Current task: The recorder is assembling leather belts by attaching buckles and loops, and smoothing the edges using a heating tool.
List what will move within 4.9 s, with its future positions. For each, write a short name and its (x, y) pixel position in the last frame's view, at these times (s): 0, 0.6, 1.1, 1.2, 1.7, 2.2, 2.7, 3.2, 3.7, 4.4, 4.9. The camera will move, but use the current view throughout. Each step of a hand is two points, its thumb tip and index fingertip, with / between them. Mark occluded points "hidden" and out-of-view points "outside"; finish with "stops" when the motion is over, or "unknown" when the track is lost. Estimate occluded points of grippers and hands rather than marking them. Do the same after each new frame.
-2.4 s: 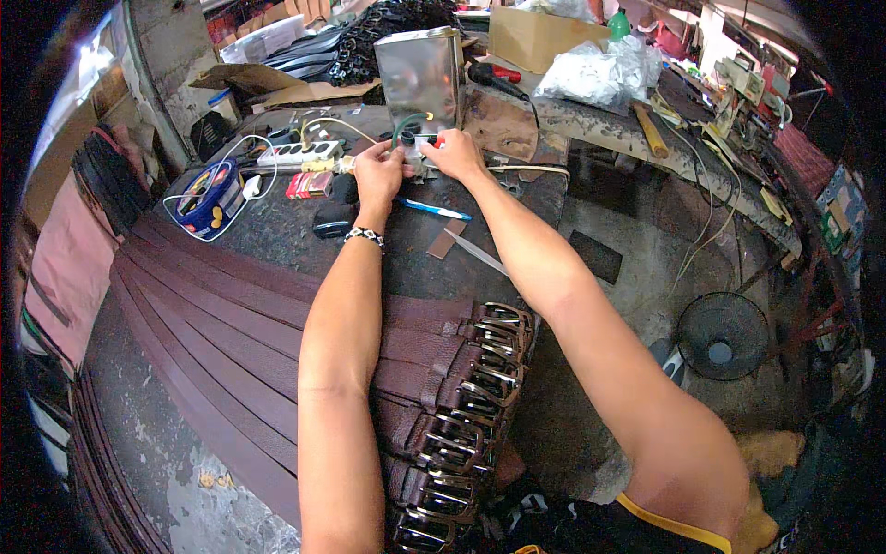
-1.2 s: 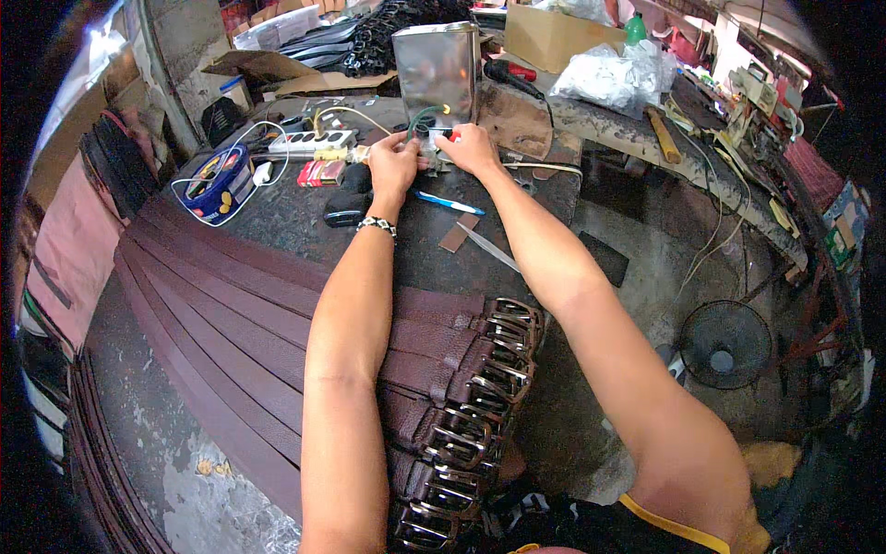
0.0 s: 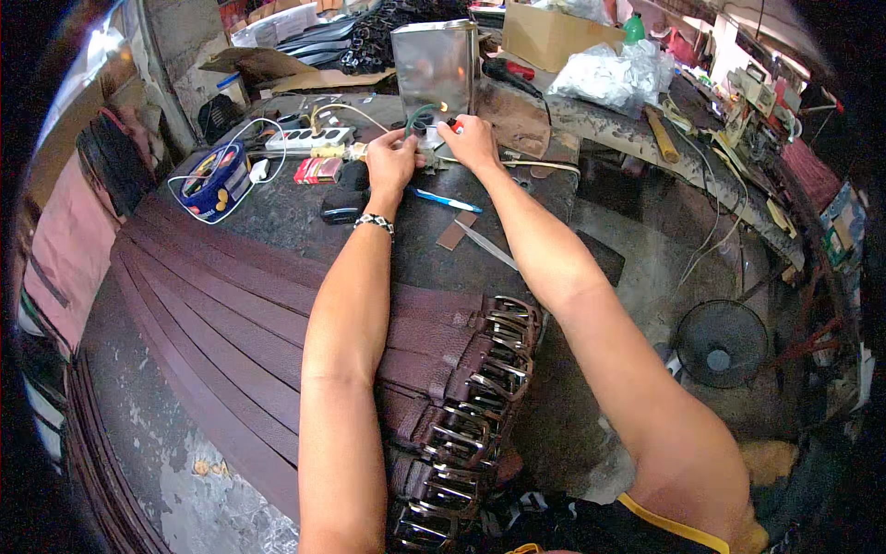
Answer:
red lighter: (455, 127) (456, 124) (456, 124) (457, 124) (457, 124) (486, 111) (477, 111) (486, 99) (508, 207) (547, 237) (547, 237)
curved green incense coil piece: (418, 111) (419, 110) (419, 110) (420, 111) (417, 112) (400, 97) (385, 91) (304, 35) (59, 342) hidden outside
left hand: (415, 136)/(412, 131) (415, 136)/(412, 132) (416, 136)/(413, 131) (417, 136)/(414, 131) (415, 136)/(414, 132) (396, 120)/(393, 116) (387, 118)/(389, 118) (289, 27)/(300, 30) (64, 381)/(64, 371) unknown
right hand: (438, 123)/(454, 132) (441, 121)/(453, 128) (441, 124)/(454, 129) (441, 123)/(454, 128) (443, 123)/(457, 129) (486, 112)/(490, 109) (474, 115)/(481, 108) (478, 101)/(488, 88) (515, 201)/(515, 202) (525, 519)/(496, 519) outside

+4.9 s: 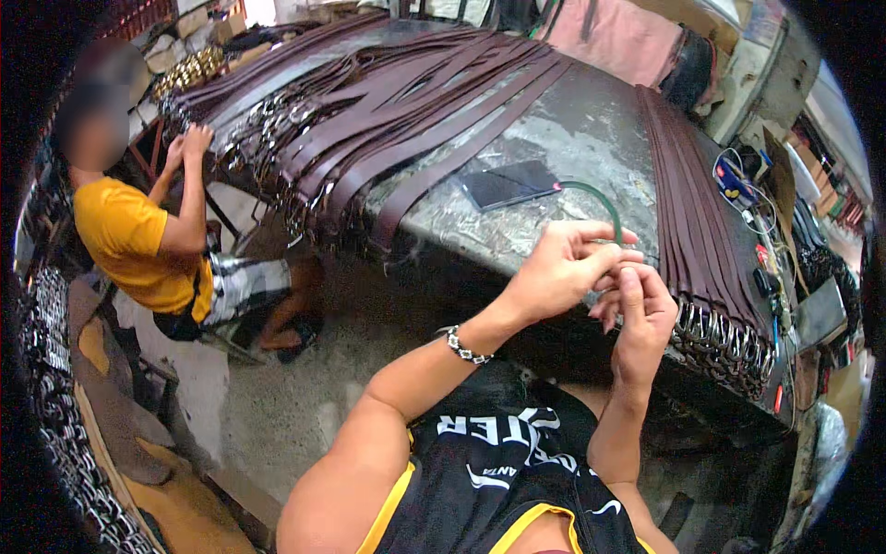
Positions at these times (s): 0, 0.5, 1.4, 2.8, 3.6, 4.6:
curved green incense coil piece: (602, 199) (629, 236) (749, 344) (770, 376) (767, 376) (774, 386)
brown leather belt with buckle: (478, 141) (478, 141) (501, 131) (635, 232) (637, 232) (635, 262)
left hand: (620, 249)/(631, 241) (616, 308)/(619, 257) (413, 195)/(391, 179) (599, 369)/(596, 326) (565, 346)/(571, 272) (516, 420)/(576, 400)
right hand: (625, 268)/(611, 267) (636, 291)/(630, 285) (731, 377)/(731, 366) (751, 407)/(749, 399) (748, 404)/(744, 398) (752, 417)/(750, 410)

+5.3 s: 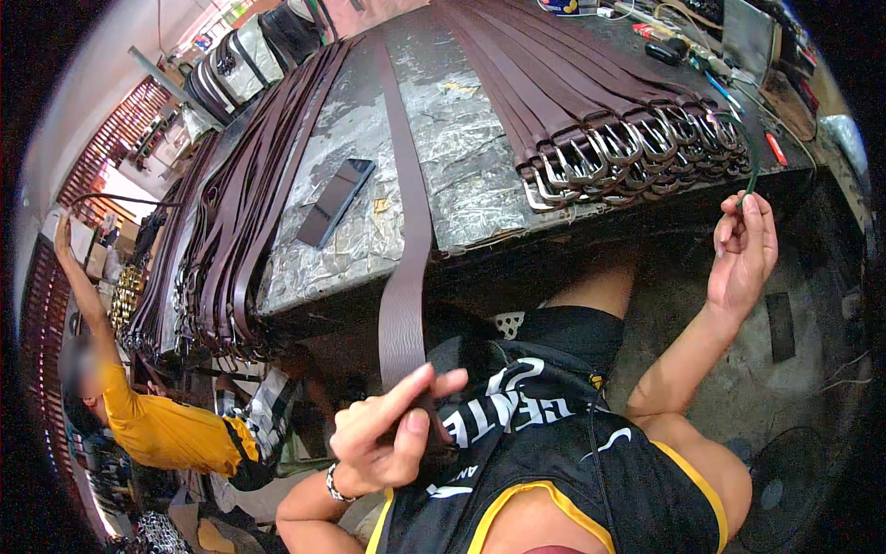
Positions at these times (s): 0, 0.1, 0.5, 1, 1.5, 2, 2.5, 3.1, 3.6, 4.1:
curved green incense coil piece: (749, 145) (747, 143) (739, 138) (620, 176) (517, 239) (527, 236) (523, 214) (477, 221) (475, 230) (475, 231)
brown leather belt with buckle: (414, 208) (409, 196) (395, 169) (413, 191) (395, 155) (396, 171) (411, 191) stops
left hand: (421, 411)/(427, 357) (420, 390)/(423, 336) (420, 306)/(421, 266) (448, 280)/(452, 243) (420, 191)/(400, 158) (406, 269)/(405, 294) (448, 297)/(441, 304) (430, 282)/(430, 283) (413, 274)/(413, 278) (415, 276)/(415, 280)
right hand: (751, 198)/(744, 191) (751, 199)/(743, 191) (747, 194)/(739, 187) (671, 200)/(662, 193) (572, 225)/(566, 223) (578, 220)/(572, 218) (575, 223)/(563, 217) (522, 252)/(524, 243) (519, 258)/(522, 248) (517, 259)/(520, 249)

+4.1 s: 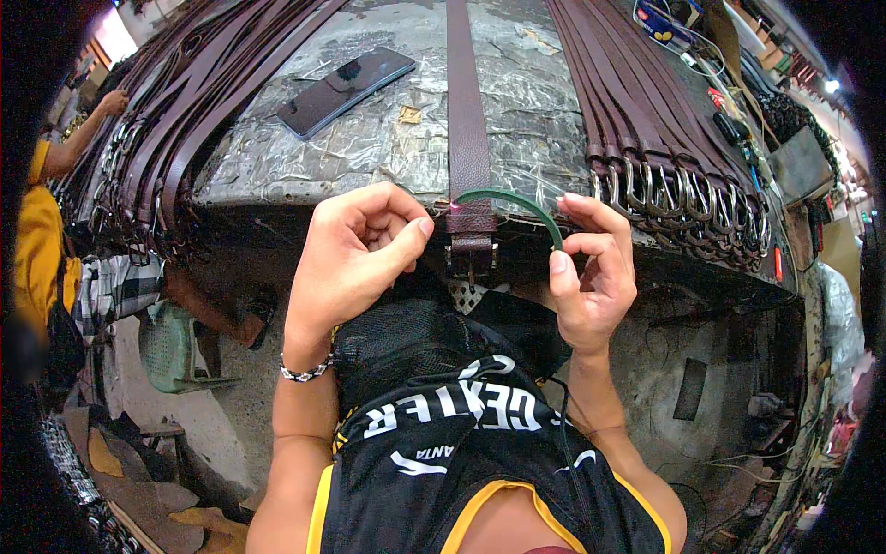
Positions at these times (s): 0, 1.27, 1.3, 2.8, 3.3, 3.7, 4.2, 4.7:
curved green incense coil piece: (519, 199) (548, 203) (549, 204) (583, 182) (563, 185) (524, 205) (512, 208) (511, 207)
brown leather belt with buckle: (465, 122) (466, 128) (467, 128) (464, 89) (459, 105) (458, 119) stops
left hand: (429, 221)/(423, 226) (458, 242)/(433, 247) (460, 242)/(434, 247) (432, 199)/(409, 217) (457, 215)/(450, 175) (406, 221)/(403, 215) (406, 222)/(399, 222) (407, 221)/(398, 221)
right hand: (554, 252)/(563, 244) (582, 257)/(590, 250) (582, 257)/(590, 250) (608, 245)/(606, 242) (592, 252)/(592, 244) (559, 258)/(567, 249) (547, 258)/(555, 248) (546, 258)/(555, 248)

